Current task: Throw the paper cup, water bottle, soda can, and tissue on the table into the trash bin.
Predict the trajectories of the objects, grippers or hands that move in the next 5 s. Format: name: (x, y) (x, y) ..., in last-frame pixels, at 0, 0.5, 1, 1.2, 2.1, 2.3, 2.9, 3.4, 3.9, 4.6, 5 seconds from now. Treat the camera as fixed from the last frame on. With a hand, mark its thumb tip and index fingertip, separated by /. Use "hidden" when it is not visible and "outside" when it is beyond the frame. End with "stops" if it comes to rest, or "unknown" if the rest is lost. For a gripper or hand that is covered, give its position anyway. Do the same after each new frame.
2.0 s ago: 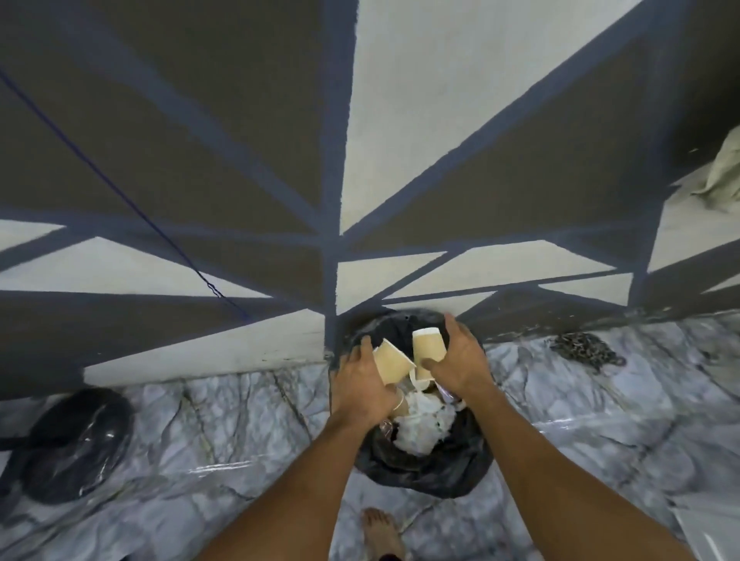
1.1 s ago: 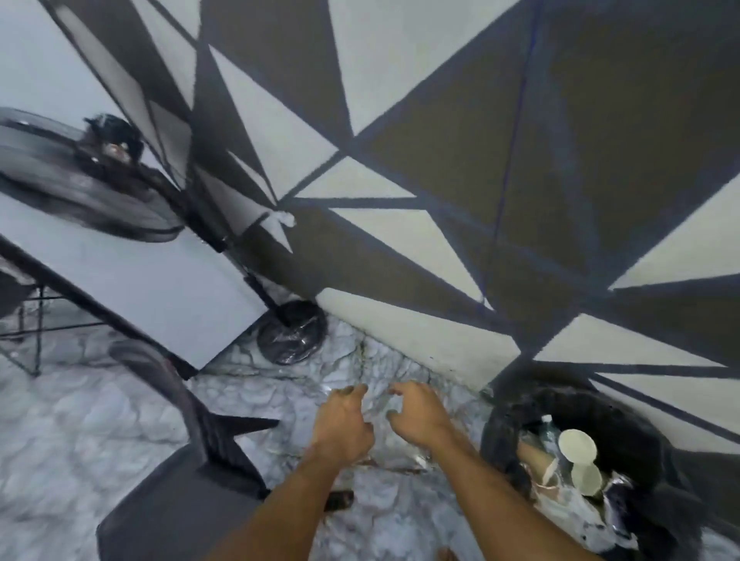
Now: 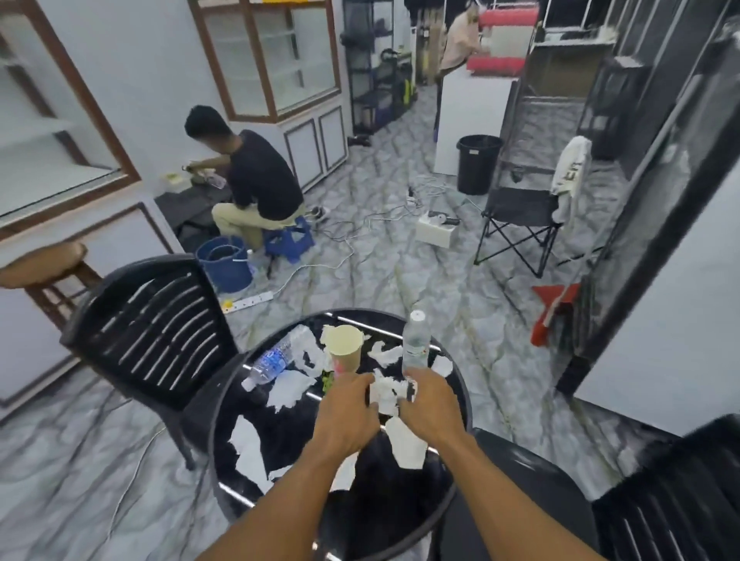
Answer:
clear white-capped water bottle: (416, 344) (420, 330) (507, 362) (628, 407) hidden hidden hidden hidden hidden hidden hidden
left hand: (373, 403)/(374, 389) (437, 350)/(420, 321) (511, 375)/(512, 353) (649, 427)/(647, 403) unknown
right hand: (400, 400)/(400, 376) (460, 380)/(460, 368) (523, 418)/(531, 396) (656, 492)/(645, 472) unknown

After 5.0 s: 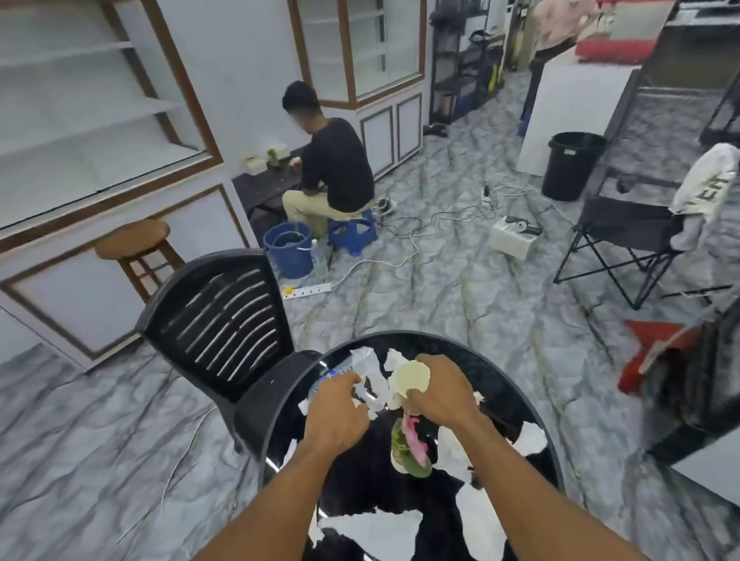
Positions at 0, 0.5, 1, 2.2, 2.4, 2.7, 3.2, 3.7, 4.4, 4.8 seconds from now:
blue-label water bottle: (336, 375) (353, 369) (404, 341) hidden hidden hidden hidden hidden hidden hidden
tan paper cup: (412, 381) (406, 379) (446, 369) hidden hidden hidden hidden hidden hidden hidden
left hand: (361, 407)/(364, 385) (343, 381)/(341, 365) (390, 357)/(387, 327) unknown
right hand: (410, 394)/(415, 363) (387, 392)/(403, 357) (426, 378)/(453, 342) unknown

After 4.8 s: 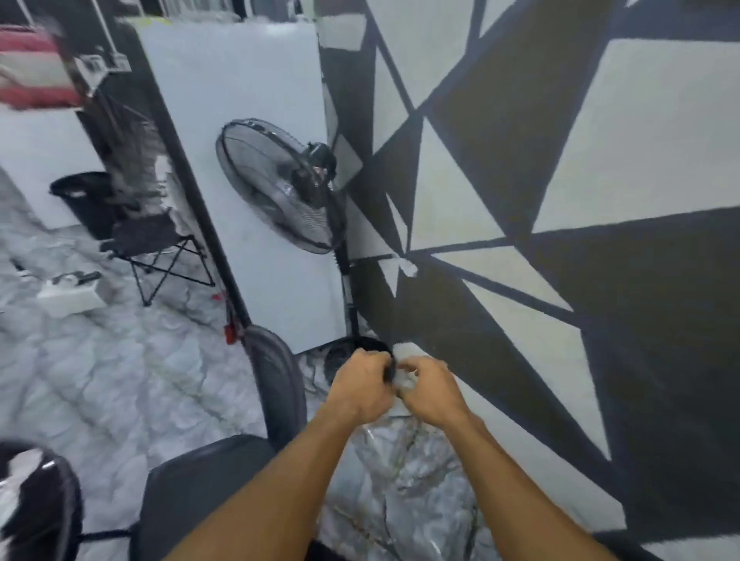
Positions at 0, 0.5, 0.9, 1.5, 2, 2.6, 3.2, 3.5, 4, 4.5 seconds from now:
bunch of white tissues: outside outside outside outside outside outside (12, 543) (54, 493) (241, 404) (513, 534)
left hand: (389, 387)/(388, 379) (20, 501)/(24, 481) outside outside outside outside outside outside/(1, 498) (186, 429)/(191, 434) (475, 548)/(494, 543)
right hand: (400, 392)/(395, 377) (59, 474)/(49, 451) outside outside outside outside (27, 505)/(23, 507) (63, 462)/(55, 458) (235, 413)/(231, 402) outside/(533, 558)

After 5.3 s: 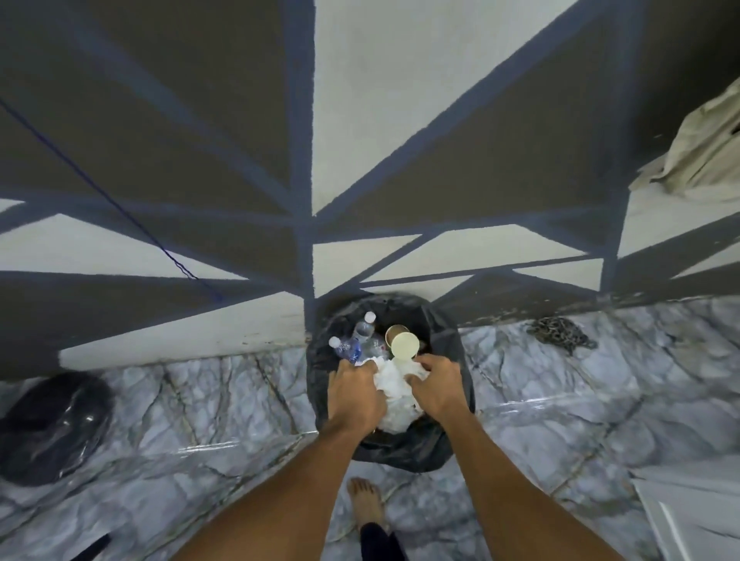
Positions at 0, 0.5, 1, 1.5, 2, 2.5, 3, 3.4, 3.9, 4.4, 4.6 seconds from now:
bunch of white tissues: (392, 377) (391, 410) stops
left hand: (378, 393)/(376, 369) (377, 388)/(379, 373) (89, 526)/(87, 497) unknown
right hand: (407, 378)/(414, 363) (407, 370)/(403, 363) (118, 492)/(119, 484) unknown

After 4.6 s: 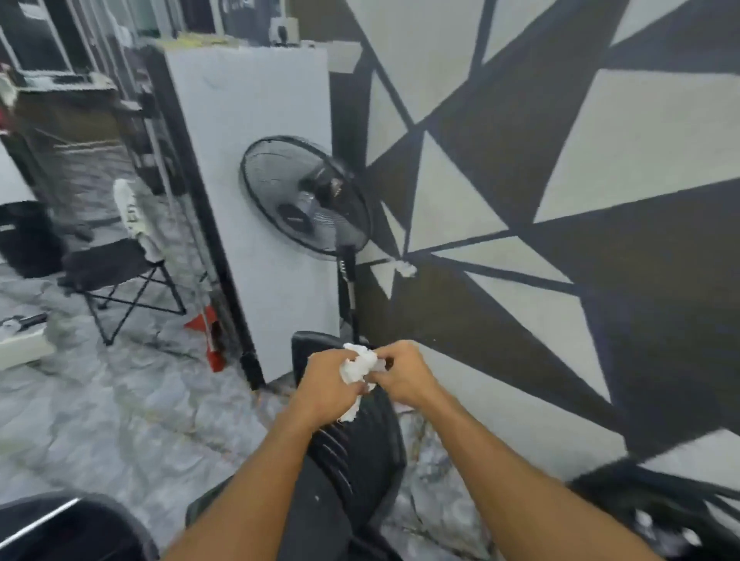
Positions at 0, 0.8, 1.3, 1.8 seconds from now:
bunch of white tissues: (360, 367) (738, 520) outside outside
left hand: (367, 387)/(363, 363) (735, 523)/outside outside outside
right hand: (367, 381)/(362, 376) outside outside outside

